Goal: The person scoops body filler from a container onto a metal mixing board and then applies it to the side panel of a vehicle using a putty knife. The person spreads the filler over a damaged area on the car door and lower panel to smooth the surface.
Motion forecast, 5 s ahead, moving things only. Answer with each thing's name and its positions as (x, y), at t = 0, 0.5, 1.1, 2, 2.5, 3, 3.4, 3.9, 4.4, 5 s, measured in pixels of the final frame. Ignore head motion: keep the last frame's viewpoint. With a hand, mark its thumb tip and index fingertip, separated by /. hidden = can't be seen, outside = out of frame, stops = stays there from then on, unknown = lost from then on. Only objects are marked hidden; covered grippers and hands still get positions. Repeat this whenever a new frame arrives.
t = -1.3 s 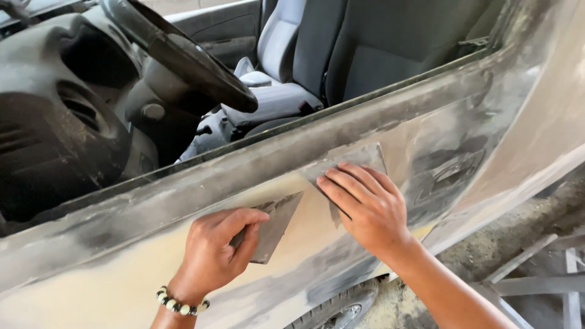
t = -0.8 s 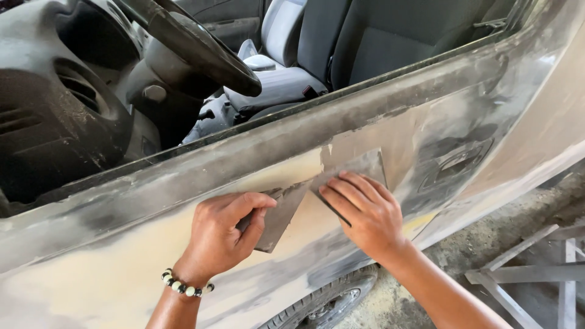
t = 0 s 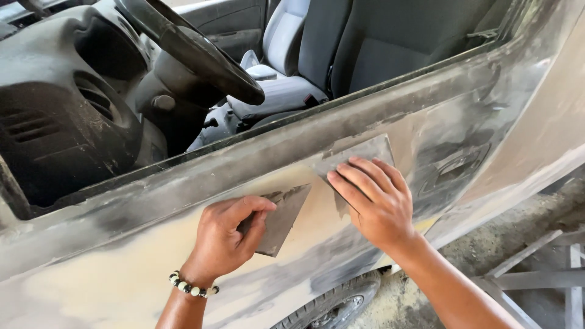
filler-coated metal mixing plate: (277, 218) (276, 215) (275, 217) (274, 217) (278, 220) (303, 237) (335, 246) (365, 248) (365, 231) (426, 268)
grey metal putty spreader blade: (356, 164) (360, 156) (359, 171) (358, 233) (367, 219) (422, 146) (403, 232) (405, 250) (406, 282) (456, 292)
left hand: (261, 214)/(269, 205) (260, 213)/(267, 205) (260, 213)/(267, 204) (260, 212)/(266, 204) (265, 215)/(269, 206) (289, 228)/(294, 223) (321, 241)/(324, 236) (352, 245)/(343, 242) (349, 231)/(344, 224) (413, 281)/(412, 262)
right hand: (347, 187)/(330, 171) (348, 179)/(334, 163) (350, 191)/(335, 172) (355, 247)/(337, 233) (358, 235)/(344, 223) (417, 168)/(400, 151) (401, 246)/(384, 232) (422, 253)/(411, 234) (417, 290)/(415, 273) (459, 296)/(456, 282)

